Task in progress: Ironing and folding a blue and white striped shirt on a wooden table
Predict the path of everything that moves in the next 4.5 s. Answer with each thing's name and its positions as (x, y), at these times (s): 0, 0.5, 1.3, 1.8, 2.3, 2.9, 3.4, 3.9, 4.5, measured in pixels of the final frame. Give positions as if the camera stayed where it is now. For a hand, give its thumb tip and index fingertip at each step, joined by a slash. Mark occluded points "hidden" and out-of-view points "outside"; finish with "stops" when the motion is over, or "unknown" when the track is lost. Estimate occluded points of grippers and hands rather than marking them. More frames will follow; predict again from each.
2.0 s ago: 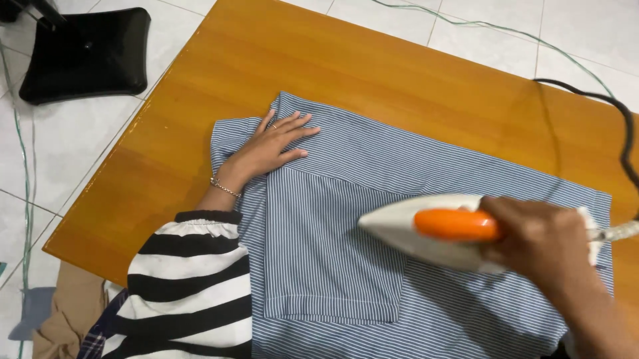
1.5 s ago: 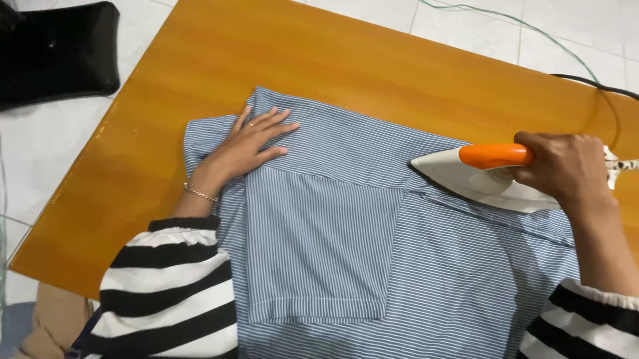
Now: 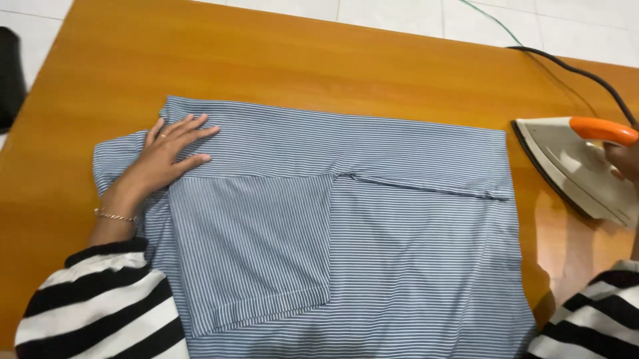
white iron with orange handle: (591, 163) (536, 160) stops
blue and white striped shirt: (334, 234) (346, 231) (349, 184) (331, 185) (331, 185) (336, 185) (339, 184) (346, 184) (334, 147)
left hand: (208, 160)/(217, 131) (194, 111)/(197, 85) (184, 40)/(183, 27) (240, 146)/(228, 107) (200, 299)/(134, 282) outside (147, 117)/(138, 124) (221, 95)/(221, 76) (182, 72)/(174, 47)

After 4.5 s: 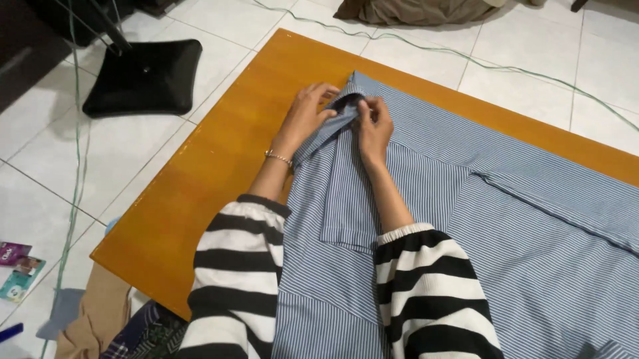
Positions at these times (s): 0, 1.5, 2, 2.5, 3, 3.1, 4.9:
blue and white striped shirt: (449, 214) (453, 219) (453, 218) (443, 244) (453, 253) (453, 253) (457, 247)
left hand: (334, 111)/(338, 91) (347, 86)/(346, 87) (347, 88)/(329, 77) (326, 146)/(324, 117) (352, 347)/(342, 296) outside/(359, 346) (282, 357)/outside
right hand: (361, 103)/(362, 102) (361, 123)/(385, 88) (345, 115)/(356, 105) (417, 178)/(412, 154) outside outside outside

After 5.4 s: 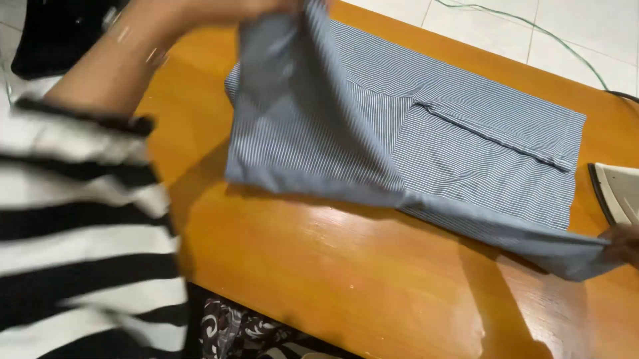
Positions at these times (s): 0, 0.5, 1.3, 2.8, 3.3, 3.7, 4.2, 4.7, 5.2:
blue and white striped shirt: (404, 157) (411, 146) (409, 161) (390, 166) (393, 167) (392, 170) (394, 167) (413, 176) (417, 177)

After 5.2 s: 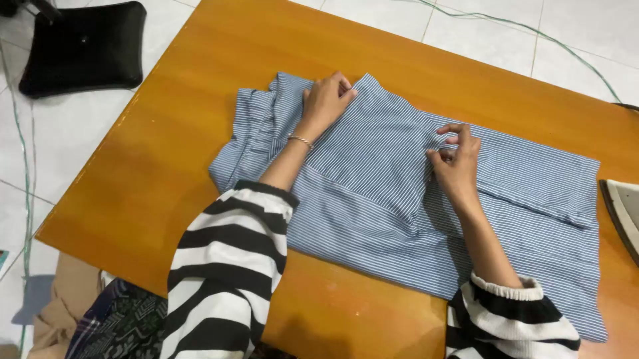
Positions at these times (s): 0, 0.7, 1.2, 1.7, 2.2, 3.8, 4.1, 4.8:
white iron with orange handle: (624, 214) (624, 214) (624, 214) (624, 214) outside (511, 173) (383, 168) (368, 144)
left hand: (357, 93)/(348, 89) (354, 77)/(350, 76) (358, 87)/(358, 73) (390, 132)/(372, 100) (396, 139)/(375, 93) (363, 208)/(344, 129) (330, 203)/(305, 122) (330, 200)/(299, 126)
right hand: (431, 152)/(444, 132) (439, 149)/(444, 148) (430, 153)/(441, 141) (395, 181)/(410, 143) outside (511, 161)/(537, 131) (412, 157)/(421, 134) (396, 138)/(400, 110)

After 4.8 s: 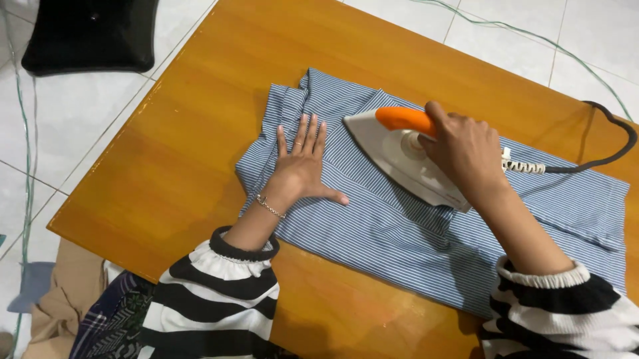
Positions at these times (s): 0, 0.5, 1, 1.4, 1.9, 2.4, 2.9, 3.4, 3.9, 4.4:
white iron with orange handle: (417, 155) (486, 157) (575, 192) (579, 193) (607, 211) (627, 276) (561, 291) (566, 291) (508, 284) (429, 213)
left hand: (351, 205)/(322, 125) (346, 205)/(320, 125) (340, 203)/(324, 120) (410, 208)/(421, 164) (408, 205)/(419, 165) (426, 245)/(446, 199) (423, 259)/(446, 223) (401, 214)/(416, 179) (354, 167)/(363, 139) (332, 140)/(345, 117)
right hand: (424, 146)/(431, 117) (496, 140)/(507, 123) (588, 182)/(606, 163) (593, 184)/(619, 168) (636, 200)/outside outside (620, 291)/(602, 288) (615, 295)/(612, 285) (547, 292)/(547, 279) (472, 201)/(459, 197)

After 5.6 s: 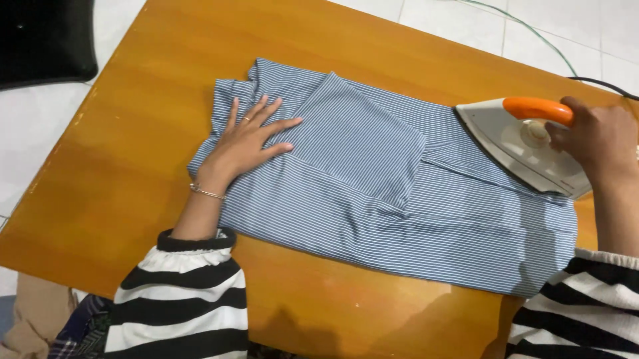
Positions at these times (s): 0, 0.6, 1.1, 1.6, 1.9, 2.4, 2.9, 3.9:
white iron with orange handle: (531, 143) (568, 150) outside outside stops
blue and white striped shirt: (394, 184) (394, 184) (394, 184) (394, 184) (394, 184) (394, 184) (407, 190) (390, 205)
left hand: (292, 146)/(301, 119) (293, 145)/(301, 119) (293, 144)/(298, 121) (291, 146)/(299, 119) (307, 143)/(311, 120) (368, 111)/(347, 70) (345, 101)/(339, 90) outside
right hand: (554, 129)/(564, 111) (590, 132)/(598, 125) (586, 195)/(576, 44) (589, 201)/(622, 192) (558, 211)/(556, 192) (555, 204)/(551, 197) (464, 202)/(462, 166) (549, 278)/(526, 250)

